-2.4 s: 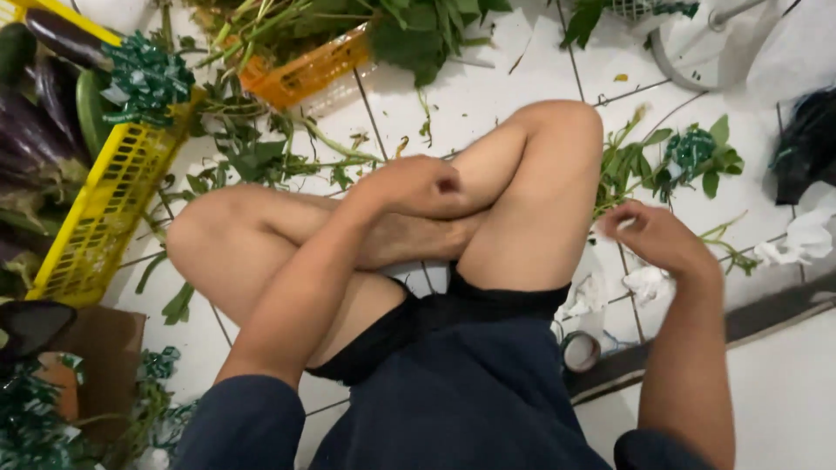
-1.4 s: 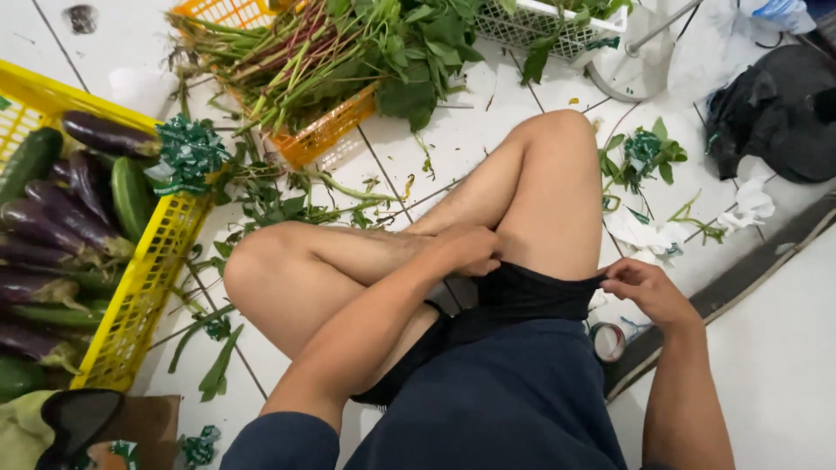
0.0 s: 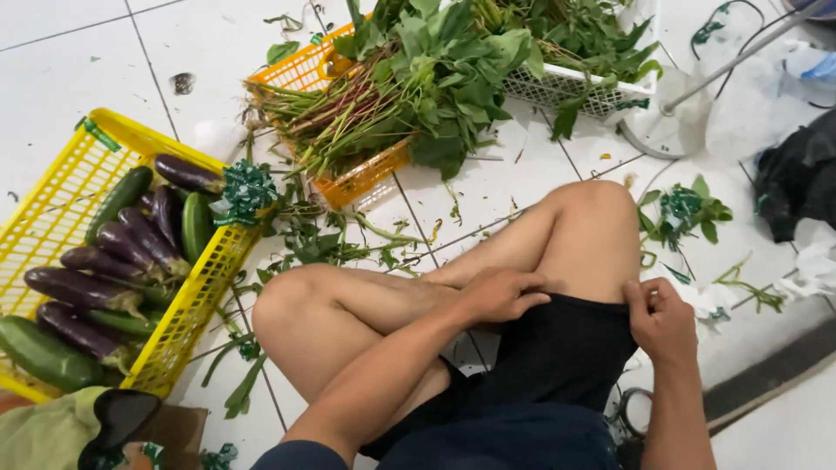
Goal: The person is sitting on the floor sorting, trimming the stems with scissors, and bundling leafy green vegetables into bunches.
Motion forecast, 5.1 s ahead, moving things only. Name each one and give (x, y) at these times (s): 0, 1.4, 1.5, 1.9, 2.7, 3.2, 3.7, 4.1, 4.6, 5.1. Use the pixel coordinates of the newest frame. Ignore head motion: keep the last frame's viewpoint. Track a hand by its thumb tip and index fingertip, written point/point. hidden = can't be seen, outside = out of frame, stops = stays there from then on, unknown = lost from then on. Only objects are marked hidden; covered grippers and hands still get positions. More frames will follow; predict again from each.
red-stemmed bunch of leafy greens: (575, 37) (575, 37) (575, 37) (575, 37) (575, 37) (575, 37) (584, 20) (612, 17) (607, 15) (588, 42)
green-stemmed bunch of leafy greens: hidden hidden hidden hidden hidden hidden (594, 33) (622, 47) (620, 34) (604, 66)
left hand: (540, 298)/(542, 292) (415, 458)/(411, 452) (415, 455)/(412, 447) outside (475, 248)/(468, 260) (487, 222)/(486, 222) (500, 216)/(487, 214) (497, 215)/(483, 211) (502, 207)/(489, 201) (509, 172)/(500, 176)
right hand: (632, 287)/(638, 300) (467, 374)/(464, 371) (464, 361)/(459, 361) (474, 391)/(478, 378) (520, 115)/(522, 117) (529, 17)/(535, 8) outside outside outside (552, 156)/(554, 136)

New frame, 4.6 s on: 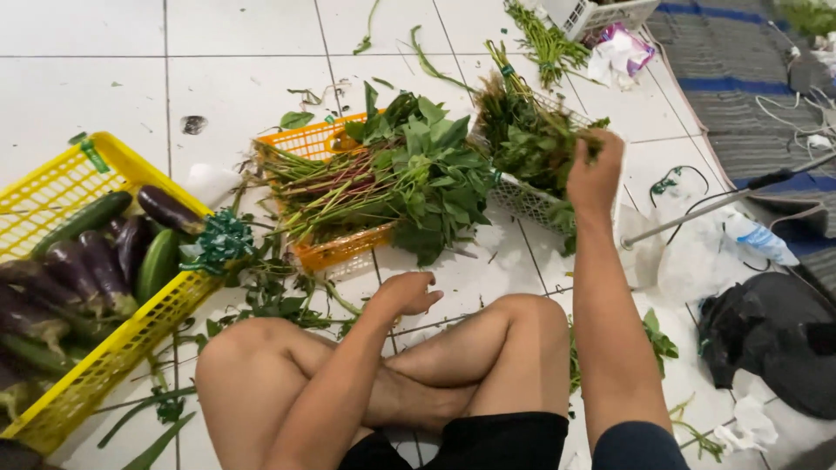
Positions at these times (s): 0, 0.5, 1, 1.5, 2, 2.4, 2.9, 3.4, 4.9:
red-stemmed bunch of leafy greens: (549, 146) (533, 164) (530, 164) (549, 168) (388, 165) (269, 175) (285, 199) (287, 205) (299, 183)
green-stemmed bunch of leafy greens: (559, 163) (543, 186) (536, 197) (524, 201) stops
scissors with black and blue handles: (458, 249) hidden hidden hidden hidden hidden hidden hidden (490, 246)
left hand: (438, 292)/(429, 284) (446, 261)/(440, 262) (420, 295)/(412, 291) (428, 308)/(418, 302) (397, 272)/(390, 256) (355, 248)/(326, 230) (343, 245)/(321, 236) (342, 246)/(323, 236) (358, 253)/(342, 247)
right hand: (587, 133)/(594, 127) (489, 254)/(492, 237) (468, 225)/(474, 233) (513, 209)/(516, 200) (404, 313)/(410, 291) (478, 298)/(494, 291) (372, 368)/(381, 354) (409, 271)/(426, 256) (472, 255)/(490, 257)

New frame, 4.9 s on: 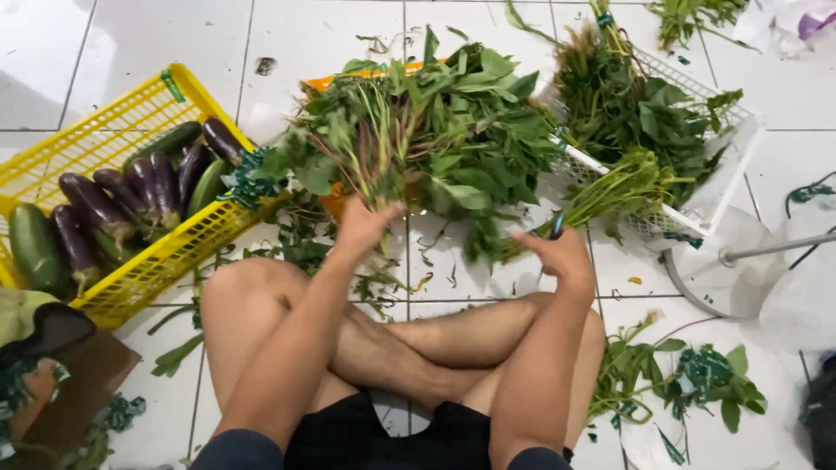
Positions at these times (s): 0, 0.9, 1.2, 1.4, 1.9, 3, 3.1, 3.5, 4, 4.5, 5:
red-stemmed bunch of leafy greens: (366, 137) (338, 106) (384, 121) (385, 133) (403, 138) (381, 144) (382, 143) stops
scissors with black and blue handles: (546, 230) (473, 207) (449, 202) (455, 200) (494, 210) (443, 229) (439, 228) (434, 229) (434, 230) (436, 231) (465, 229)
left hand: (404, 212)/(391, 203) (391, 180)/(385, 191) (387, 161)/(414, 197) (421, 194)/(423, 210) (423, 212)/(415, 216) (399, 196)/(400, 200) (399, 197)/(400, 201) (401, 200)/(402, 204) (401, 205)/(402, 211) stops
right hand: (524, 236)/(546, 243) (491, 206)/(475, 193) (463, 197)/(460, 189) (467, 200)/(466, 190) (477, 204)/(502, 196) (456, 245)/(489, 207) (448, 247)/(483, 208) (441, 249)/(475, 211) (441, 240)/(467, 209) (444, 235)/(469, 217) (467, 226)/(471, 217)

